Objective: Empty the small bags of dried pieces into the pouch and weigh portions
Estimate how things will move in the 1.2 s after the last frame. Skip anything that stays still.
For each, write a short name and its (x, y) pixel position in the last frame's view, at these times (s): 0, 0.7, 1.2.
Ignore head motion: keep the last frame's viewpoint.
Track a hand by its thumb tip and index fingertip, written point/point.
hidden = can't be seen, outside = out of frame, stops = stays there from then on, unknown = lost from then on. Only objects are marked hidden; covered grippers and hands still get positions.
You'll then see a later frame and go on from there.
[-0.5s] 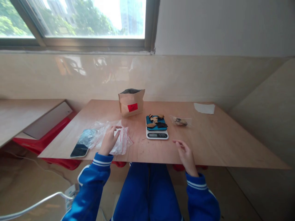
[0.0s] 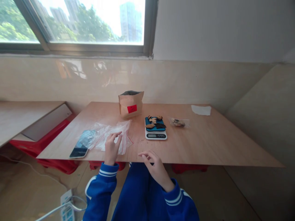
clear plastic zip bag with red seal: (122, 132) (131, 134) (128, 136)
left hand: (121, 136)/(122, 133) (132, 147)/(128, 137) (122, 143)/(122, 139)
right hand: (143, 153)/(139, 154) (134, 143)/(135, 146) (156, 126)/(153, 128)

